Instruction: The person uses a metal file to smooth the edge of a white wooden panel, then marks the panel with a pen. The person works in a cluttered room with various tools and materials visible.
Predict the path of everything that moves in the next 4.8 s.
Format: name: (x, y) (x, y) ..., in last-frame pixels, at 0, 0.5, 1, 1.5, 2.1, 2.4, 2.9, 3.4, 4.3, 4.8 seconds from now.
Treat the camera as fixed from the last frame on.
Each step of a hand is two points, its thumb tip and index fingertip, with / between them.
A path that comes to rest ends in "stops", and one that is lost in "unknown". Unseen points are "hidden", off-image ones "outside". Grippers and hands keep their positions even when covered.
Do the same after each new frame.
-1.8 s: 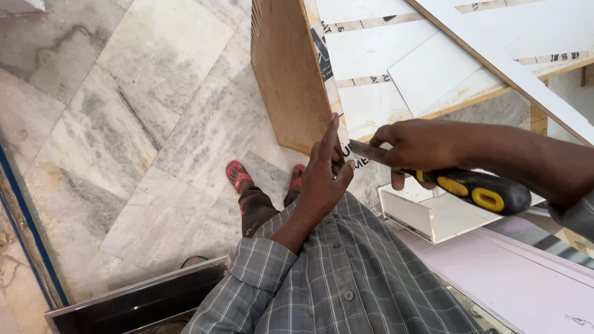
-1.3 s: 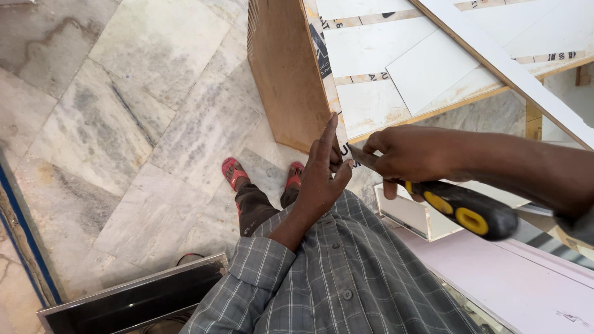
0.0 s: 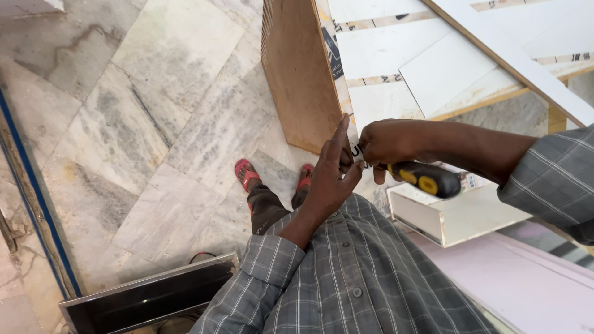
metal file with black and yellow handle: (394, 168) (427, 141) (395, 158) (383, 156) stops
edge trim strip with printed film: (336, 67) (334, 61) (340, 73) (332, 66) (321, 42) (322, 33) (325, 35) (324, 36) (320, 30) (324, 43)
left hand: (361, 164)/(342, 117) (358, 162)/(347, 116) (355, 161)/(357, 131) (355, 164)/(346, 130) (324, 103)/(347, 78) (324, 58)/(334, 57) (327, 57)/(326, 55) (327, 57)/(326, 57) (331, 92)/(339, 54) (356, 132)/(334, 64)
right hand: (364, 159)/(367, 157) (414, 142)/(411, 121) (371, 160)/(374, 138) (365, 154)/(368, 136) (364, 157)/(369, 140) (364, 157)/(369, 146) (364, 157)/(374, 147) (364, 157)/(374, 148) (365, 159)/(376, 144) (365, 156)/(371, 143)

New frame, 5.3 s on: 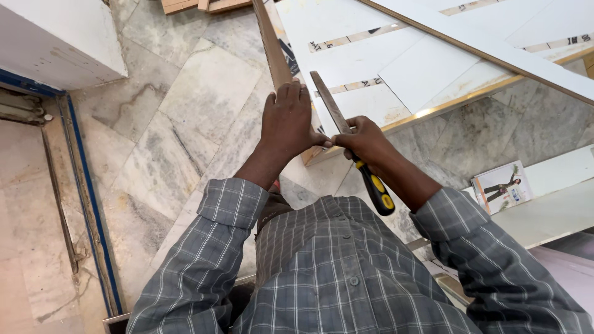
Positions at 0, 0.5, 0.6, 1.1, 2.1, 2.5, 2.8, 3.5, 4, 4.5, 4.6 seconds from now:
metal file with black and yellow handle: (349, 141) (371, 151) (377, 157) (376, 131) (366, 84) stops
edge trim strip with printed film: (291, 63) (283, 62) (282, 59) (282, 57) (251, 78) (264, 76) (274, 75) (292, 60) (304, 64) stops
left hand: (328, 147)/(301, 90) (327, 150)/(302, 89) (327, 150)/(301, 88) (328, 151)/(302, 91) (311, 155)/(280, 108) (325, 150)/(294, 97) (331, 152)/(301, 93) (318, 138)/(295, 85) (222, 152)/(212, 126) (114, 10)/outside outside
right hand: (332, 140)/(346, 128) (364, 153)/(367, 141) (369, 160)/(373, 147) (372, 139)/(380, 128) outside outside (467, 54)/(459, 45) (374, 96)/(377, 85) (309, 39)/(318, 27) outside outside

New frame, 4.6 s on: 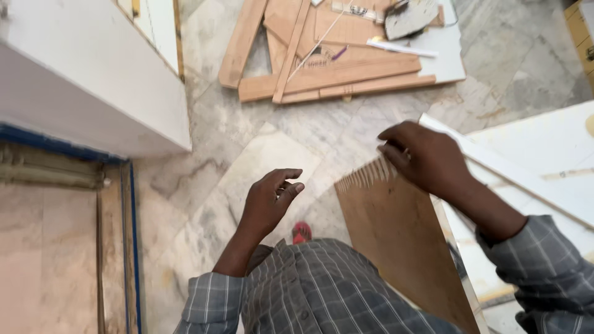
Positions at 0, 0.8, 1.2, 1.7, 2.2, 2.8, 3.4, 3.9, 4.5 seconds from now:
left hand: (301, 187)/(298, 173) (373, 11)/(370, 17) outside outside outside outside outside outside outside
right hand: (382, 153)/(385, 143) (488, 73)/(499, 73) (541, 67)/(544, 71) outside outside outside outside outside outside

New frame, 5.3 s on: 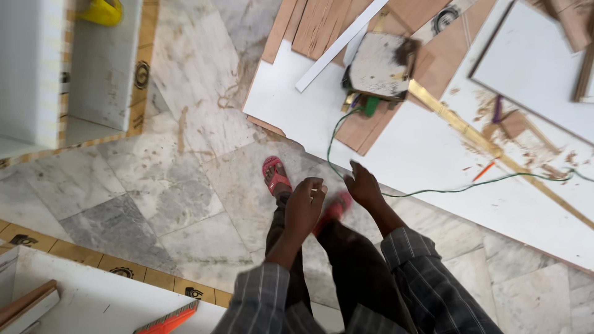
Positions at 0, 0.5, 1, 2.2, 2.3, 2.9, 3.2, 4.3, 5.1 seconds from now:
purple ballpoint pen: hidden hidden (354, 105) hidden hidden outside hidden hidden hidden
left hand: (325, 192)/(321, 185) (318, 181)/(320, 182) (319, 181)/(319, 180) unknown
right hand: (347, 176)/(354, 161) (343, 112)/(357, 101) (343, 116)/(352, 116) unknown

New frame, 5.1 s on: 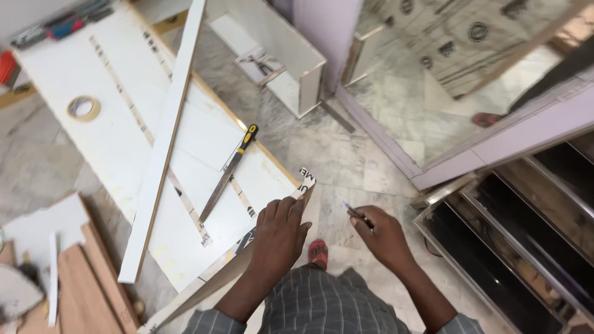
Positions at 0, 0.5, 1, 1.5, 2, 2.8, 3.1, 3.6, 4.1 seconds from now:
purple ballpoint pen: (361, 218) (345, 159) (327, 162) (324, 164) (321, 164) (303, 161) (300, 169) stops
edge trim strip with printed film: (243, 243) (243, 243) (243, 243) (246, 243) (248, 245) (260, 260) (266, 262) (266, 258) (256, 263)
left hand: (308, 225)/(301, 198) (318, 195)/(307, 198) (319, 192)/(306, 204) (313, 181)/(291, 202) (314, 177)/(293, 197) (324, 190)/(294, 210) (324, 191)/(294, 210) (321, 187)/(291, 205) (322, 191)/(292, 210)
right hand: (352, 219)/(354, 213) (334, 169)/(342, 171) (312, 175)/(317, 168) (310, 176)/(314, 170) (312, 175)/(311, 175) (308, 167)/(299, 165) (307, 173)/(299, 172) (305, 170)/(298, 170) (304, 167)/(300, 167)

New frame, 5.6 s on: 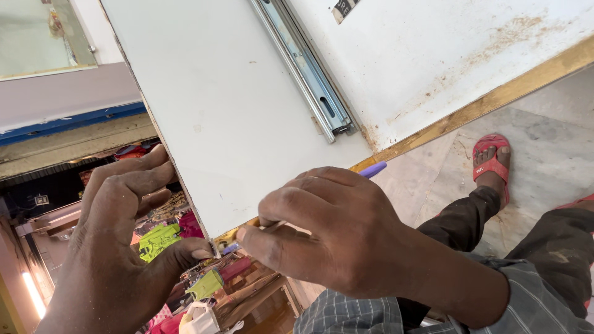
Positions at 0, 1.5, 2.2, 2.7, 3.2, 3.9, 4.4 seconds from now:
purple ballpoint pen: (302, 210) (289, 208) (301, 242) (257, 269) (259, 307) (250, 311) (275, 304)
edge trim strip with printed film: (121, 51) (114, 55) (117, 66) (63, 115) (99, 106) (125, 87) (123, 75)
left hand: (215, 250)/(164, 177) (215, 249)/(163, 183) (204, 239)/(163, 176) (216, 255)/(147, 192) (208, 239)/(150, 203) (218, 255)/(156, 194) (213, 259)/(158, 201)
right hand: (255, 249)/(243, 238) (249, 242)/(228, 225) (260, 264)/(258, 260) (207, 261)/(239, 238) (222, 255)/(245, 239) (225, 248)/(243, 242) (241, 241)/(266, 236)

